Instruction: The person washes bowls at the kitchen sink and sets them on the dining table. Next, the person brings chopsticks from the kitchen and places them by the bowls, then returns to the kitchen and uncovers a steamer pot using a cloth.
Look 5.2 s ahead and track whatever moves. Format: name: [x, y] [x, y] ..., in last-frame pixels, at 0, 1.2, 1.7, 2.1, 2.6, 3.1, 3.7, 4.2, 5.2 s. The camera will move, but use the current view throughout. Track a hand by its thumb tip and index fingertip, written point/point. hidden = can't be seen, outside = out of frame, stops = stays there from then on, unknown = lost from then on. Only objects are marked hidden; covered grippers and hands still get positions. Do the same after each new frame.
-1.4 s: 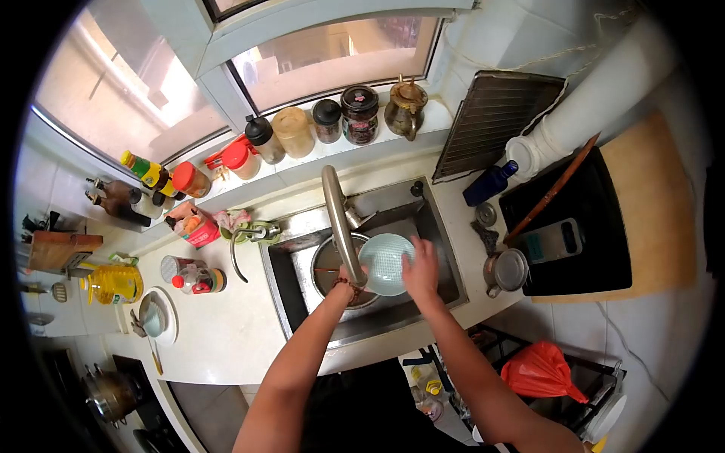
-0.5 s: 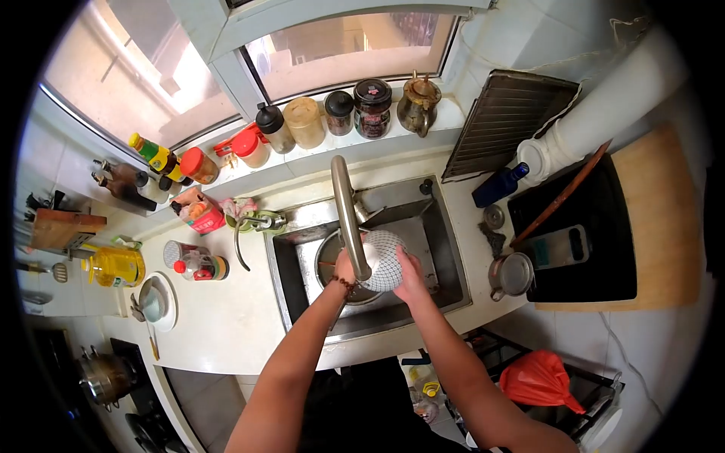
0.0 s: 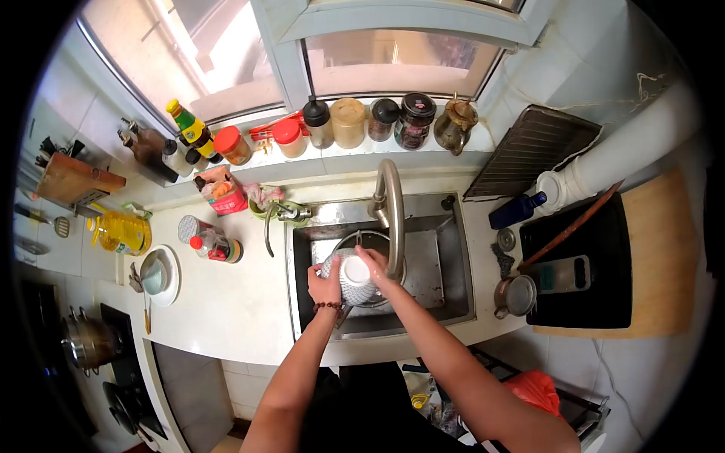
pale green bowl with lattice pattern: [351, 277] [351, 285] [250, 310] [214, 316] stops
pale green bowl with lattice pattern: [155, 279] [155, 279] [155, 279] [155, 279] [155, 279] [158, 290] [204, 312] [334, 297] [386, 259]
left hand: [339, 259]/[325, 268] [339, 322]/[328, 307] [227, 322]/[224, 313] [196, 326]/[195, 317] [135, 315]/[126, 312] [142, 309]/[142, 309] [134, 309]/[131, 307] [324, 307]/[323, 293] [368, 271]/[367, 257]
right hand: [360, 247]/[356, 256] [366, 300]/[349, 278] [263, 310]/[263, 296] [221, 313]/[223, 304] [159, 295]/[168, 280] [158, 295]/[164, 292] [208, 325]/[213, 315] [351, 319]/[349, 307] [390, 286]/[391, 263]

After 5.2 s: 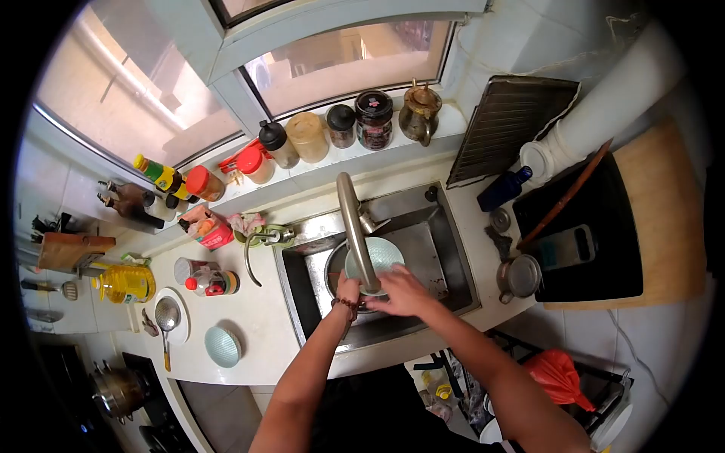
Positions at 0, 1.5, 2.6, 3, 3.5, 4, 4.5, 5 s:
pale green bowl with lattice pattern: [223, 345] [223, 345] [223, 345] [223, 345] [223, 345] [222, 346] [218, 339] [276, 318]
pale green bowl with lattice pattern: [375, 265] [379, 276] [349, 294] [361, 290] [360, 290] [320, 312] [259, 337] [350, 336]
left hand: [359, 280]/[357, 265] [398, 285]/[386, 283] [327, 308]/[321, 291] [334, 311]/[335, 292] [310, 309]/[311, 301] [221, 362]/[230, 367] [212, 352]/[205, 343] [248, 326]/[242, 308]
right hand: [379, 294]/[376, 271] [403, 258]/[384, 267] [397, 221]/[402, 211] [384, 299]/[379, 273] [388, 293]/[379, 272] [338, 325]/[335, 304] [275, 347]/[268, 332] [380, 355]/[382, 337]

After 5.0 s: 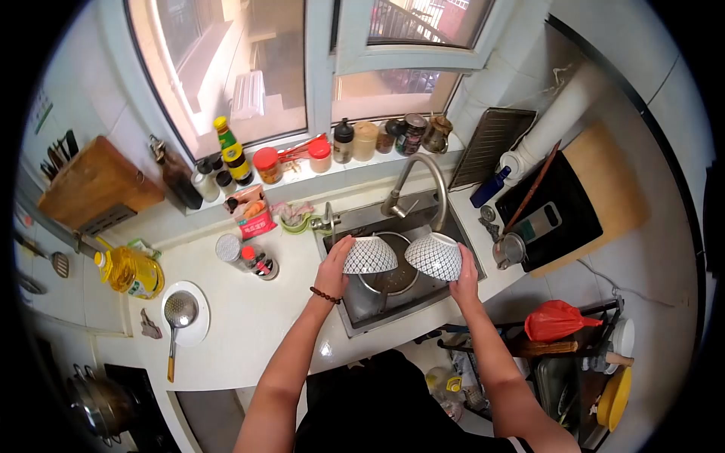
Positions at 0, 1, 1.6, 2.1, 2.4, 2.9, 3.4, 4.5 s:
pale green bowl with lattice pattern: [369, 256] [359, 307] [291, 438] outside outside outside hidden hidden
pale green bowl with lattice pattern: [434, 256] [426, 275] [320, 392] outside outside outside hidden hidden
left hand: [341, 268]/[351, 239] [367, 329]/[350, 315] outside/[289, 446] outside outside outside unknown
right hand: [454, 270]/[461, 243] [438, 290]/[428, 283] [345, 391]/[330, 382] outside outside outside unknown

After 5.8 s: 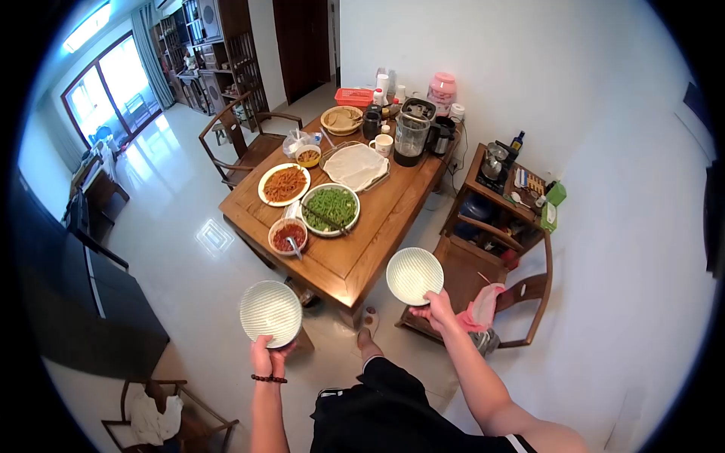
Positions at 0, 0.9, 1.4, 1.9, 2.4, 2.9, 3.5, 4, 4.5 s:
pale green bowl with lattice pattern: [271, 314] [290, 169] [255, 149] [269, 152] [277, 153] [275, 137] hidden hidden hidden
pale green bowl with lattice pattern: [415, 276] [383, 204] [384, 205] [384, 205] [384, 205] [384, 205] [384, 205] hidden hidden
left hand: [268, 336]/[271, 323] [283, 197]/[285, 197] [250, 164]/[251, 163] [262, 164]/[263, 166] [271, 163]/[270, 165] [249, 183]/[250, 185] [399, 418]/[407, 410] outside unknown
right hand: [426, 297]/[422, 286] [389, 214]/[387, 213] [383, 188]/[392, 191] [348, 195]/[355, 194] [345, 195]/[352, 196] [345, 221]/[351, 224] [427, 430]/[433, 427] outside unknown

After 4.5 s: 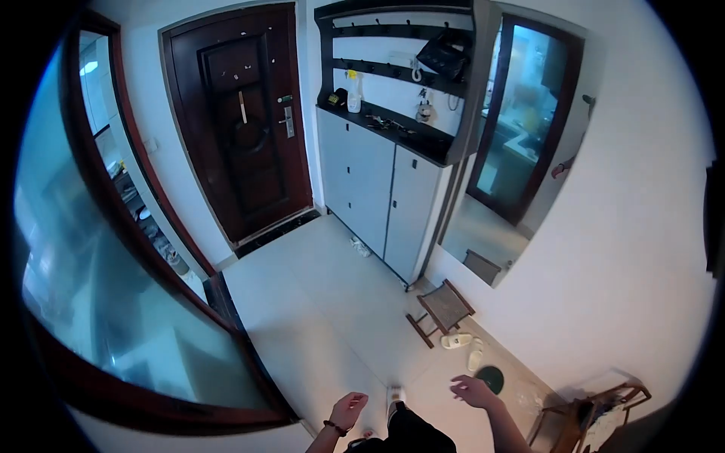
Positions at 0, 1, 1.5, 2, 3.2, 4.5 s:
left hand: [363, 399]/[363, 397] [235, 265]/[232, 271] [183, 223]/[185, 234] [133, 246]/[134, 254] unknown
right hand: [451, 389]/[452, 382] [278, 211]/[273, 210] [189, 204]/[189, 209] [129, 228]/[129, 231] unknown

